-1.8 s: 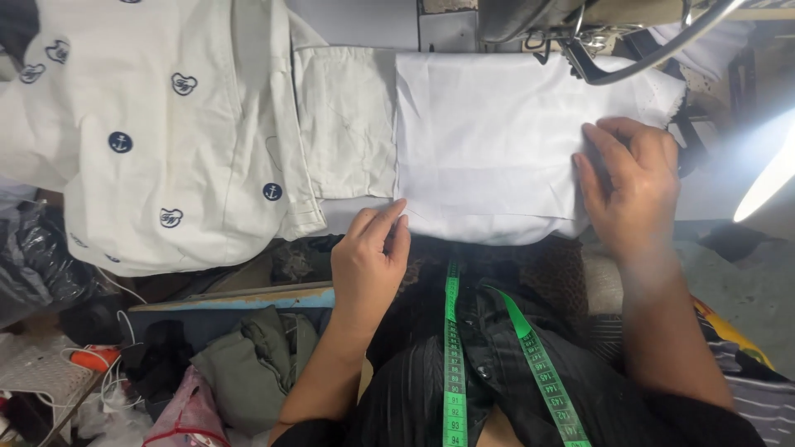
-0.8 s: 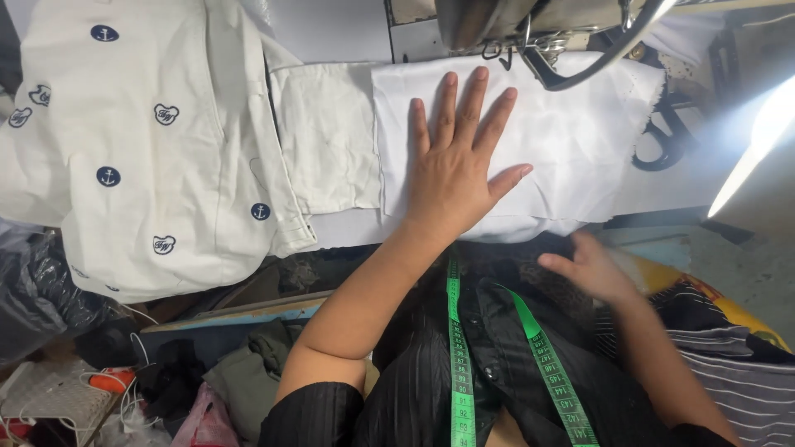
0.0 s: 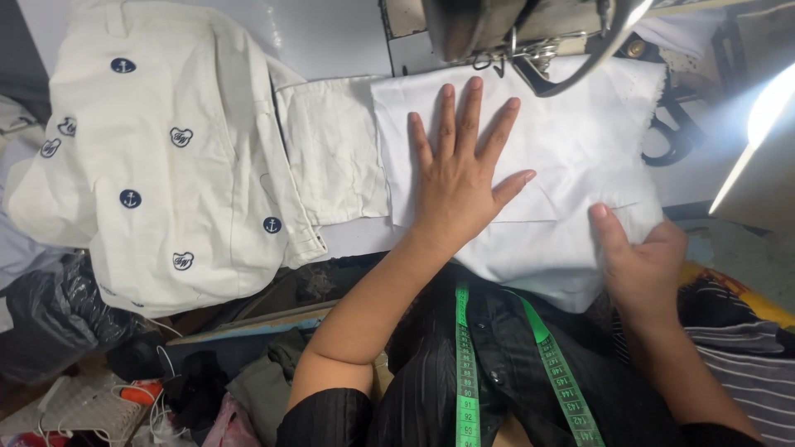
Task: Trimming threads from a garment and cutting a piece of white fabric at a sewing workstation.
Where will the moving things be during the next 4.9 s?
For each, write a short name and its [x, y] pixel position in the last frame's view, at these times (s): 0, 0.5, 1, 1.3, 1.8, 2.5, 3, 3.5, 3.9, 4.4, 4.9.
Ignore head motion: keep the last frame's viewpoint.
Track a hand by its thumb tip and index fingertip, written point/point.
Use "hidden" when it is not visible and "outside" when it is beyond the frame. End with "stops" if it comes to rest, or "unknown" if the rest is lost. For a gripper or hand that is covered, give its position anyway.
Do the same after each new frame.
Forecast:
plain white fabric: [528, 174] [447, 165] [439, 153] [436, 156] [445, 158] [441, 176] [438, 175] [444, 165] [441, 168] [446, 160] [445, 162]
left hand: [535, 174]/[514, 102] [463, 151]/[472, 108] [400, 126]/[399, 95] [407, 111]/[397, 87] [420, 103]/[419, 76] [390, 124]/[390, 116] [374, 106]/[358, 76] [377, 90]/[355, 69] [370, 214]/[378, 215] [431, 256]/[434, 256] [418, 256]/[416, 240]
right hand: [593, 212]/[599, 202] [453, 249]/[457, 237] [441, 245]/[454, 230] [431, 255]/[432, 232] [415, 271]/[409, 218] [428, 178]/[419, 133] [434, 172]/[423, 130] [444, 163]/[455, 109] [439, 159]/[454, 104] [412, 205]/[412, 196] [406, 211]/[416, 205]

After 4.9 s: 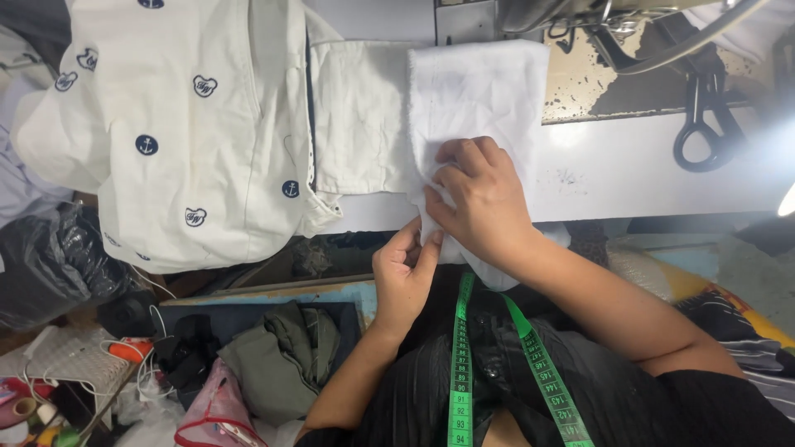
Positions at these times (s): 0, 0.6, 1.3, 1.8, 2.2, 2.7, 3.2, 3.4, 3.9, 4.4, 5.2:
plain white fabric: [478, 143] [481, 138] [529, 141] [534, 144] [501, 150] [437, 150] [432, 190] [350, 198] [345, 151] [354, 150] [354, 152]
cream shorts with anchor embroidery: [196, 118] [196, 118] [185, 92] [133, 56] stops
left hand: [438, 237]/[436, 221] [441, 233]/[437, 209] [328, 72]/[265, 17] [320, 90]/[302, 64] [448, 125]/[436, 61] [228, 260]/[181, 268] [284, 235]/[273, 226] [128, 220]/[111, 207] [337, 156]/[304, 117] [398, 147]/[386, 155] [348, 135]/[347, 118]
right hand: [432, 189]/[443, 184] [446, 180]/[455, 129] [635, 174]/[611, 146] [620, 167]/[621, 149] [590, 192]/[591, 172] [465, 182]/[461, 151] [447, 184]/[439, 131] [419, 172]/[422, 111] [418, 198]/[436, 126] [532, 168]/[550, 144] [510, 159]/[532, 148]

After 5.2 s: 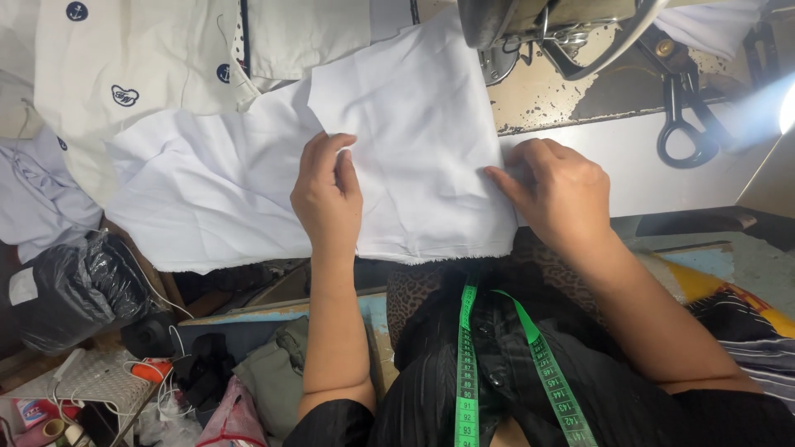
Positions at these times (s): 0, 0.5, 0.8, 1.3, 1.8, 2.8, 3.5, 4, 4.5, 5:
plain white fabric: [348, 168] [324, 146] [342, 161] [341, 160] [349, 163] [336, 194] [334, 188] stops
black tailor's scissors: [678, 89] [678, 89] [678, 89] [678, 89] [678, 89] [504, 326] [430, 301] [428, 308] [413, 296] [392, 278]
left hand: [343, 153]/[340, 137] [388, 70]/[358, 14] [335, 75]/[322, 42] [322, 123]/[328, 90] [351, 128]/[324, 99] [392, 240]/[401, 256] [393, 241]/[394, 262] [395, 240]/[393, 268] [394, 250]/[391, 280] [389, 250]/[385, 284]
right hand: [497, 167]/[517, 156] [476, 160]/[495, 138] [473, 211]/[484, 200] [413, 218]/[418, 220] [429, 241]/[434, 232] [516, 375]/[518, 360] [426, 336]/[437, 330] [430, 333]/[449, 352] [419, 315]/[439, 346] [397, 294]/[418, 331]

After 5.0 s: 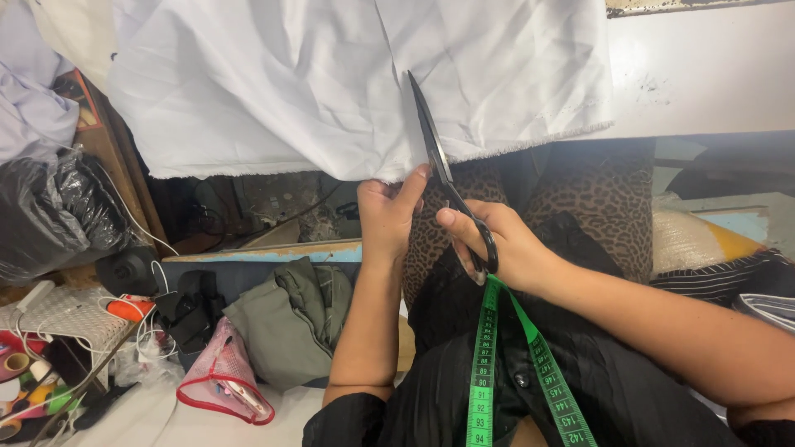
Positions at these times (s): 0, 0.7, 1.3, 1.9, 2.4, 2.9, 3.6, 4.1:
plain white fabric: [366, 84] [363, 83] [354, 97] [351, 118] [349, 124] [357, 117] [360, 112] [349, 97]
black tailor's scissors: [447, 180] [429, 122] [430, 145] [416, 156] [419, 140] [424, 122] [438, 82] [700, 112]
left hand: [428, 166]/[419, 206] [434, 152]/[425, 181] [435, 155]/[431, 147] [430, 160]/[439, 166] [437, 172]/[441, 180] [437, 174]/[438, 202] [441, 187]/[441, 215] [223, 221]/[150, 207]
right hand: [442, 208]/[460, 255] [422, 149]/[434, 203] [422, 137]/[442, 202] [403, 124]/[433, 177] [396, 108]/[432, 167] [385, 71]/[419, 144] [400, 28]/[422, 89] [665, 148]/[721, 165]

